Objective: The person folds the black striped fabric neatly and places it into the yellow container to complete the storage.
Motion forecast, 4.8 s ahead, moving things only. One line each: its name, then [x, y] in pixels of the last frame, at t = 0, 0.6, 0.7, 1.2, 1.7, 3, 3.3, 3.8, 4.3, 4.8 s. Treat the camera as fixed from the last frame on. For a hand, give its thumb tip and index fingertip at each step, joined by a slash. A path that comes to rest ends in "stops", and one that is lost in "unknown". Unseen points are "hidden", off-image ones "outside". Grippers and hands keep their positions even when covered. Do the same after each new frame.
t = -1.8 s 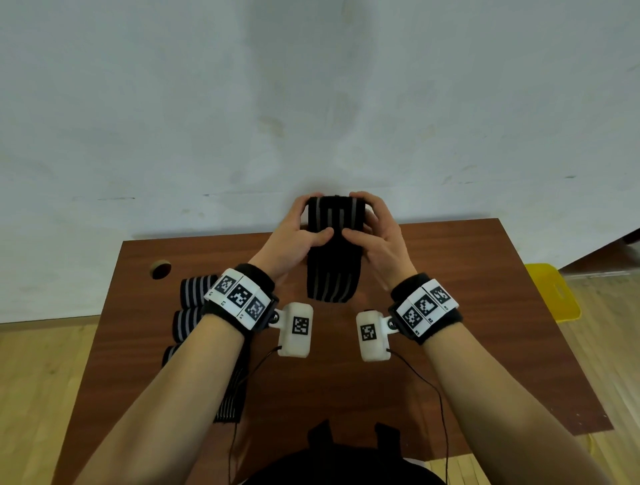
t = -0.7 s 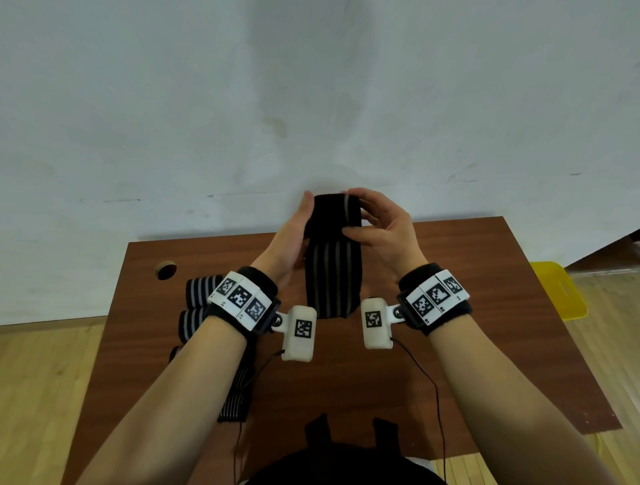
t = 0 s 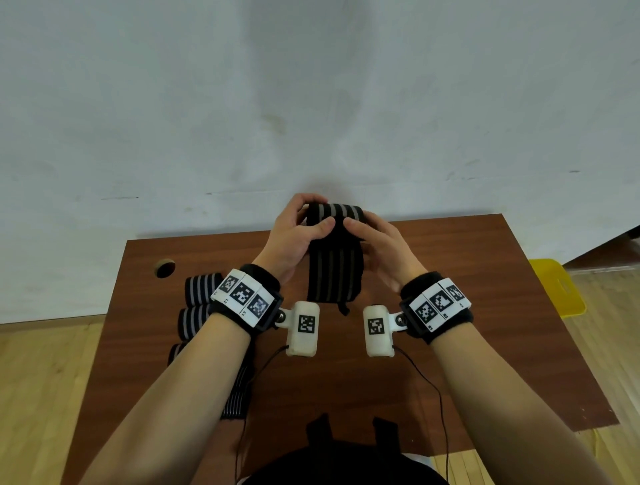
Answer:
black wrap with grey stripes: [335, 243] [335, 243] [335, 243] [342, 247] [343, 250] [328, 292] [289, 324] [174, 312] [170, 295] [173, 295]
left hand: [332, 222]/[328, 205] [329, 198]/[340, 225] [335, 207]/[341, 225] [342, 242]/[337, 226] [341, 248]/[329, 230] [320, 288]/[311, 274] [280, 315]/[276, 303] [162, 304]/[161, 297] [160, 289]/[158, 282] [171, 300]/[158, 281]
right hand: [348, 222]/[342, 214] [343, 257]/[349, 223] [344, 259]/[349, 226] [354, 235]/[343, 243] [357, 254]/[352, 246] [337, 286]/[342, 268] [295, 321]/[303, 298] [193, 319]/[206, 296] [202, 290]/[207, 268] [206, 300]/[215, 274]

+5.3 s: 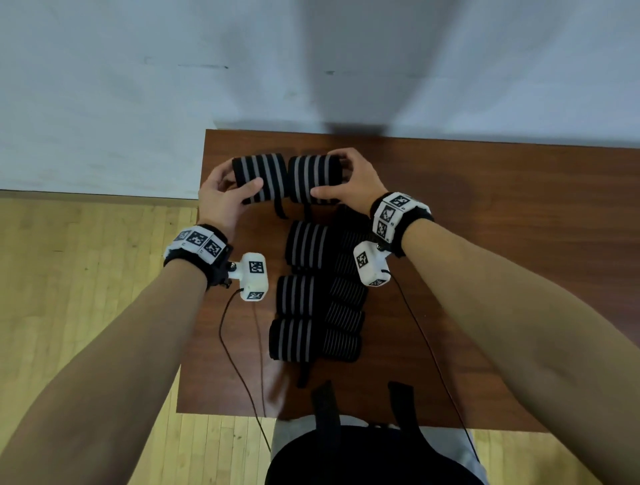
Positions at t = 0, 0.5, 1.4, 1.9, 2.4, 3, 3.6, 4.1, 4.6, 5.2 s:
black wrap with grey stripes: [260, 178] [341, 198] [560, 246] outside outside outside outside outside outside outside
black wrap with grey stripes: [315, 179] [406, 198] outside outside outside outside outside outside outside outside
left hand: [261, 186]/[242, 166] [348, 211]/[332, 193] [616, 272]/[581, 241] outside outside outside outside outside outside outside
right hand: [313, 190]/[330, 159] [419, 198]/[417, 185] outside outside outside outside outside outside outside outside

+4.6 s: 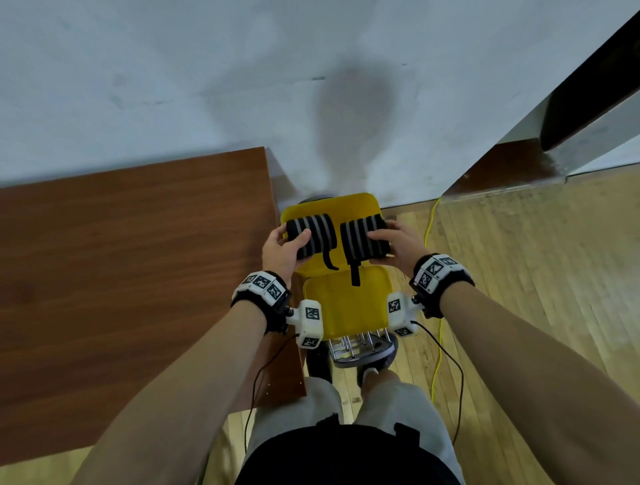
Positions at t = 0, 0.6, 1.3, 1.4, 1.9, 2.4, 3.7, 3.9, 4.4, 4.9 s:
black wrap with grey stripes: [364, 238] [360, 232] [345, 223] [343, 223] [338, 231] [333, 230] [329, 232] [329, 232] [329, 232] hidden
left hand: [308, 234]/[293, 227] [319, 224]/[305, 220] [315, 215]/[297, 218] [313, 219]/[300, 223] [309, 223]/[299, 223] [307, 233]/[297, 239] [318, 215]/[319, 218] [319, 204]/[321, 207] [236, 209]/[244, 221] [131, 290]/[143, 281]
right hand: [366, 234]/[373, 226] [365, 224]/[371, 220] [346, 214]/[351, 214] [344, 214]/[349, 213] [340, 222]/[346, 221] [335, 224]/[340, 224] [330, 209]/[334, 217] [326, 202]/[328, 209] [272, 229]/[272, 233] [183, 287]/[216, 266]

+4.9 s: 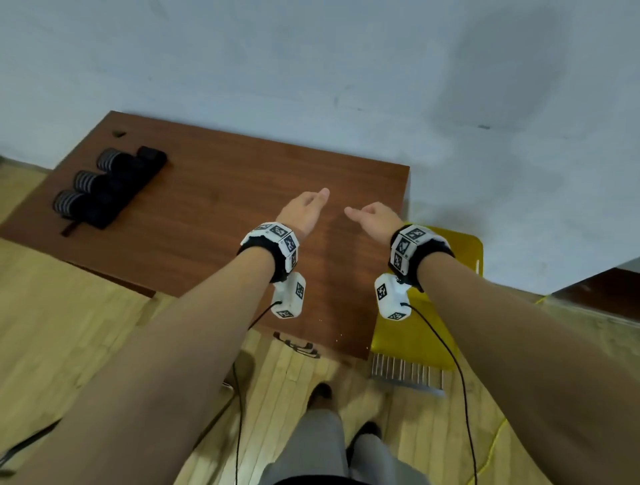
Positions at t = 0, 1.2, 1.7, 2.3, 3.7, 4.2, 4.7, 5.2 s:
black wrap with grey stripes: [115, 162] [115, 162] [115, 162] [109, 161] [278, 181] [392, 215] [463, 251] [454, 264]
black wrap with grey stripes: [91, 183] [91, 183] [92, 184] [93, 185] [241, 184] [344, 204] [427, 229] [413, 251]
left hand: [323, 188]/[319, 195] [127, 143]/[124, 147] [100, 146]/[98, 143] [86, 180]/[105, 171] [241, 180]/[239, 185] [343, 199]/[339, 196] [428, 227]/[418, 223] [414, 246]/[402, 242]
right hand: [344, 207]/[361, 213] [140, 148]/[167, 143] [115, 143]/[134, 140] [98, 167]/[128, 162] [282, 174]/[291, 184] [396, 212]/[398, 215] [468, 248]/[476, 251] [458, 261]/[467, 264]

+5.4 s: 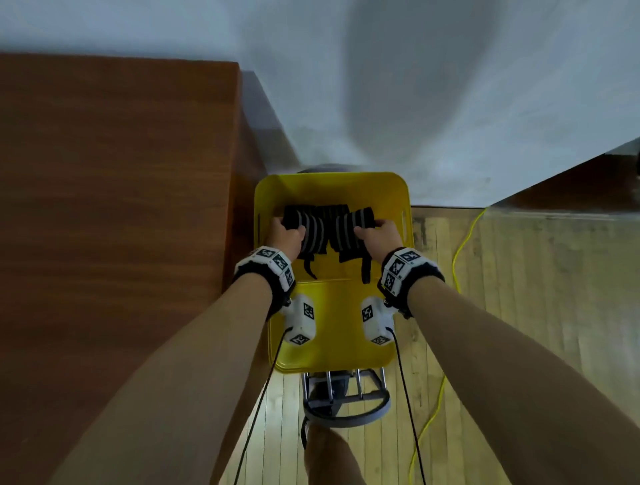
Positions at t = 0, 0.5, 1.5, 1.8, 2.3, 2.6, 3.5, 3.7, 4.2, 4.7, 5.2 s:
black wrap with grey stripes: [353, 233] [345, 238] [333, 252] [329, 257] stops
black wrap with grey stripes: [305, 233] [310, 248] [304, 250] [294, 255] [261, 271] stops
left hand: [299, 227]/[282, 224] [302, 243]/[286, 239] [299, 250]/[280, 242] [312, 236]/[301, 232] [223, 175]/[236, 169] [173, 243]/[191, 241] outside/[12, 208] outside outside outside outside
right hand: [356, 228]/[374, 225] [351, 237]/[362, 237] [338, 257]/[342, 258] [332, 246]/[341, 246] [245, 146]/[274, 151] [150, 208]/[195, 208] [41, 228]/[147, 236] outside outside outside outside

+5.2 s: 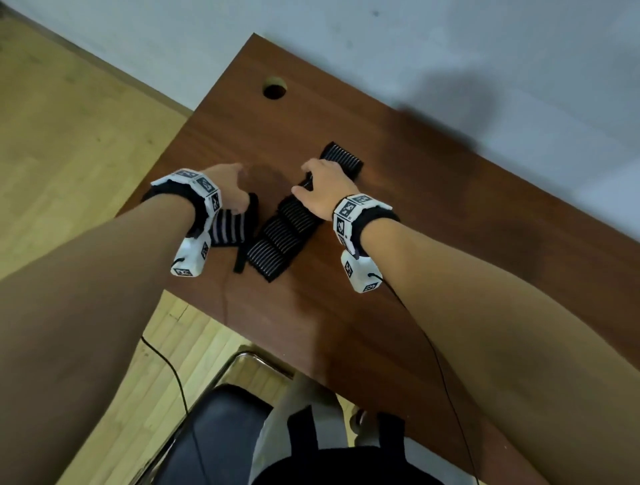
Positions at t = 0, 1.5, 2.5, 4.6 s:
black wrap with grey stripes: [233, 222] outside outside [604, 360]
left hand: [236, 212]/[244, 181] outside/[637, 258] outside outside
right hand: [295, 185]/[303, 168] outside outside [608, 370]/[602, 379]

